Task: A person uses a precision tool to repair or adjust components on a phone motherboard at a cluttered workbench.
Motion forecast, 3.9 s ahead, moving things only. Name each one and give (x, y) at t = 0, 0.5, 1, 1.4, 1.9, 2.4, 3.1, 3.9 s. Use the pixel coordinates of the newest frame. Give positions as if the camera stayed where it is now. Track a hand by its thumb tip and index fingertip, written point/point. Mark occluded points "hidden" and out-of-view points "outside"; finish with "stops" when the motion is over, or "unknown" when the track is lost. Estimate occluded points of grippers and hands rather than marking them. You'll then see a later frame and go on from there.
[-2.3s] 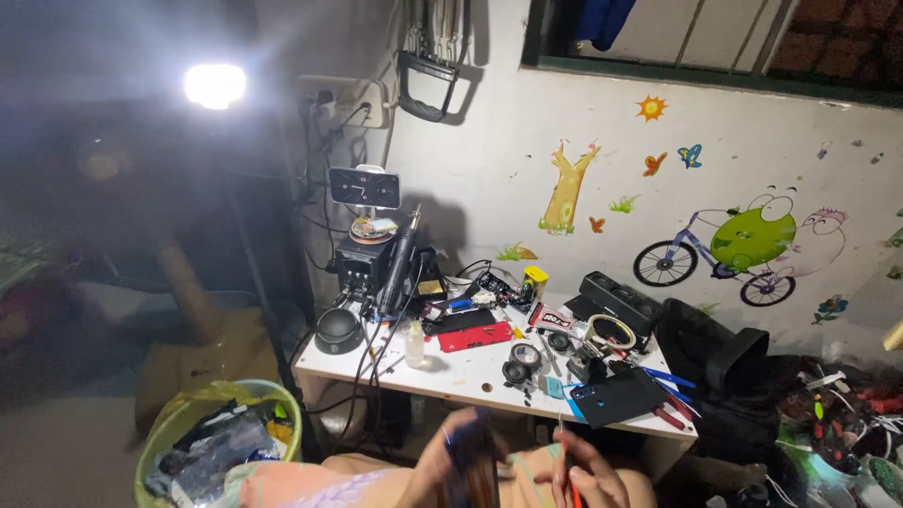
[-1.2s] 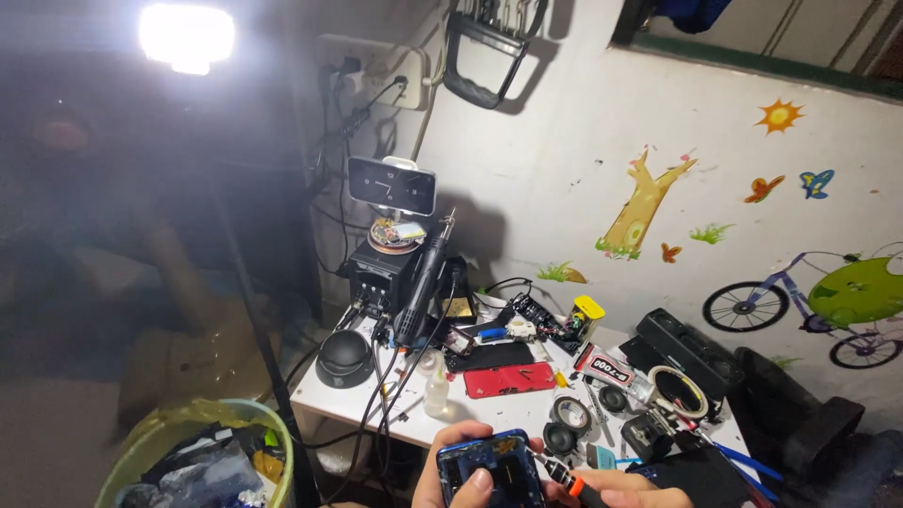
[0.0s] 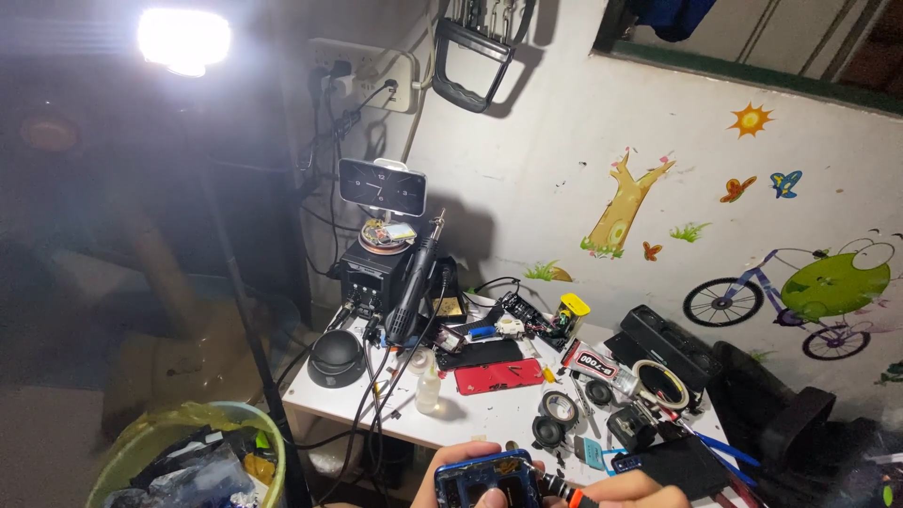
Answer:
opened blue smartphone: (487, 488) (486, 491) (484, 489) (471, 480) (453, 475) (456, 474) (455, 472) (467, 479)
orange and black precision tool: hidden hidden (554, 496) (545, 485) (532, 477) (541, 468) (544, 469) (564, 478)
left hand: (501, 492)/(495, 457) (502, 493)/(493, 463) (493, 474)/(488, 451) (473, 452)/(469, 429) (449, 439)/(448, 419) (454, 439)/(452, 417) (456, 438)/(452, 413) (413, 440)/(467, 407)

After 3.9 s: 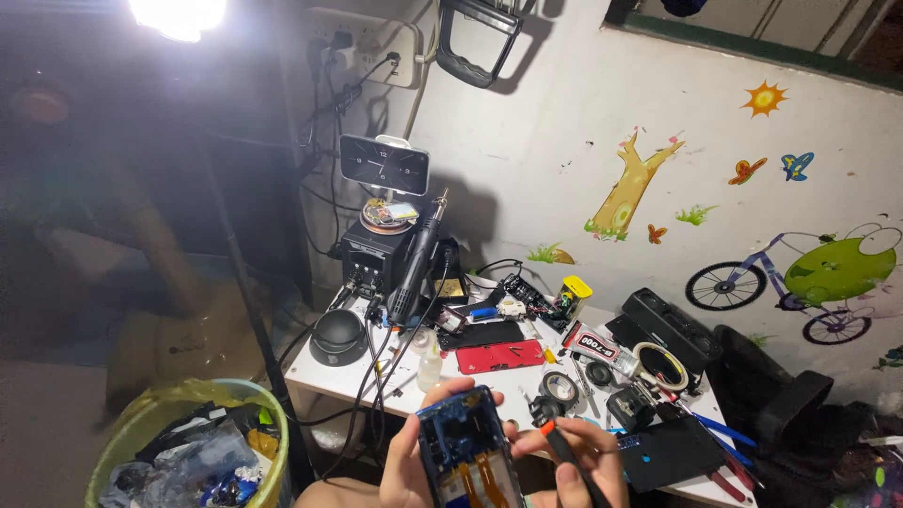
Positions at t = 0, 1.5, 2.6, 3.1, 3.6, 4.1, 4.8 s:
opened blue smartphone: (468, 454) (479, 477) stops
orange and black precision tool: (564, 454) (578, 482) (595, 454) (594, 465) (562, 479) (540, 483) (530, 481)
left hand: (415, 417)/(469, 385) (496, 467)/(504, 429) (491, 462)/(501, 426) (493, 457)/(500, 426) (488, 454)/(489, 417) (490, 459)/(482, 418) (426, 478)/(473, 407)
right hand: (566, 460)/(561, 423) (580, 472)/(567, 480) (575, 470)/(621, 431) (596, 453)/(606, 449) (560, 473)/(570, 471) (539, 496)/(548, 453) (515, 485)/(532, 445)

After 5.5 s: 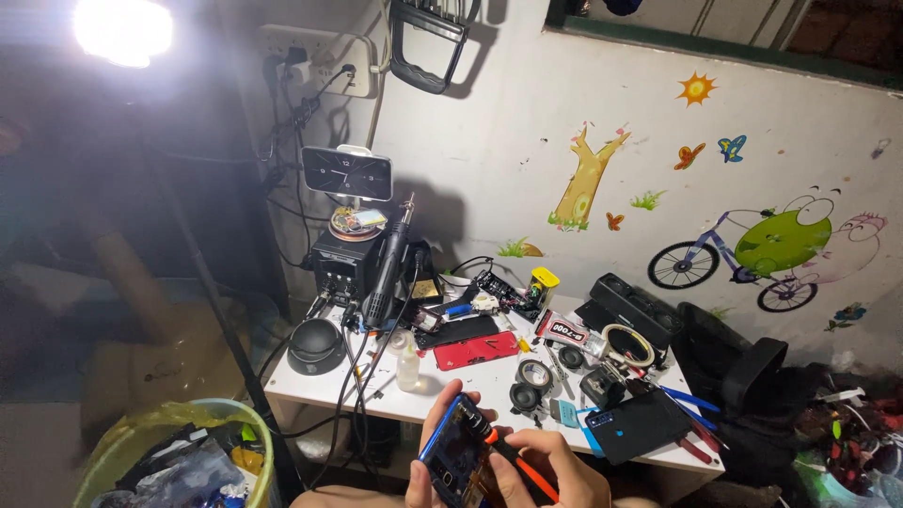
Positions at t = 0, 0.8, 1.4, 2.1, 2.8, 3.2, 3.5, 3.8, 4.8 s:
opened blue smartphone: (464, 459) (458, 459) (458, 459) (459, 458) (459, 456) (454, 454) (454, 454) (451, 455) (446, 454)
orange and black precision tool: (516, 460) (507, 451) (509, 456) (514, 458) (509, 451) (500, 446) (499, 441) (499, 446) (493, 453)
left hand: (415, 457)/(456, 385) (405, 458)/(451, 386) (403, 458)/(450, 386) (406, 456)/(452, 383) (401, 448)/(446, 380) (398, 440)/(444, 377) (397, 441)/(444, 377) (396, 444)/(443, 378) (393, 449)/(436, 381)
right hand: (495, 449)/(508, 438) (502, 443)/(497, 439) (492, 447)/(505, 436) (496, 445)/(505, 444) (493, 436)/(497, 440) (481, 438)/(491, 434) (493, 432)/(487, 441) (477, 443)/(487, 426) (478, 439)/(482, 431)

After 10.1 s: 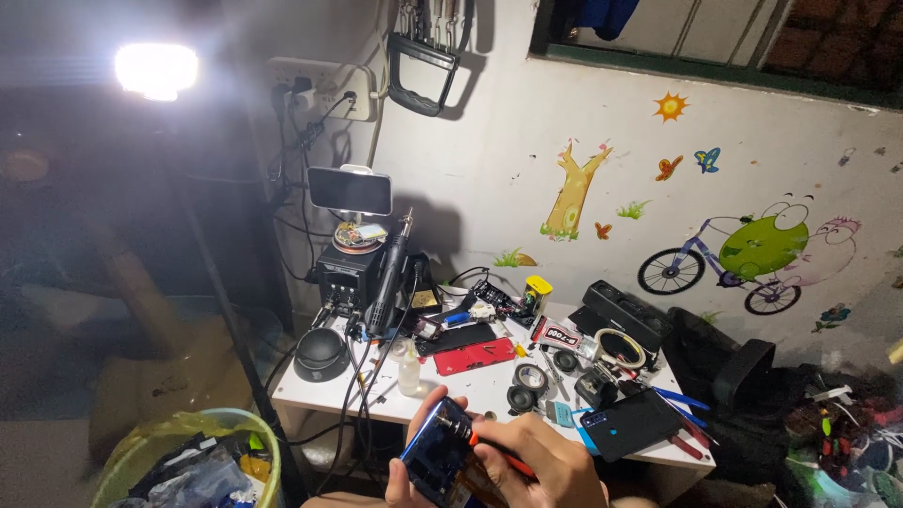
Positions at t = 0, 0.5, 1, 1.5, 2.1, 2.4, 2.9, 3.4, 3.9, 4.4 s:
right hand: (484, 447)/(475, 426) (480, 449)/(476, 432) (481, 448)/(482, 436) stops

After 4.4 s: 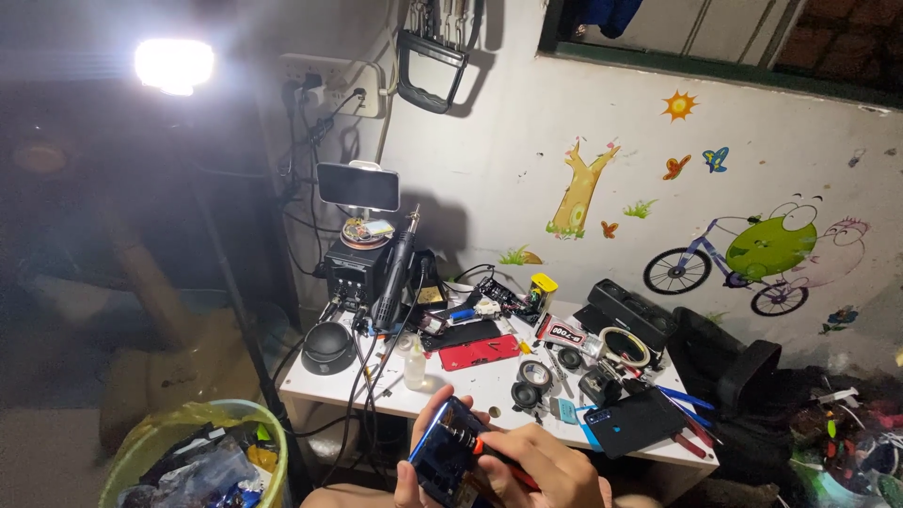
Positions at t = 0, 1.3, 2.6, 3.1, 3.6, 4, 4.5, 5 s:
right hand: (483, 452)/(481, 433) (480, 457)/(486, 439) (487, 454)/(490, 451) (493, 453)/(488, 449) (493, 453)/(481, 446) (491, 453)/(484, 452) (479, 469)/(482, 438) (482, 468)/(478, 444)

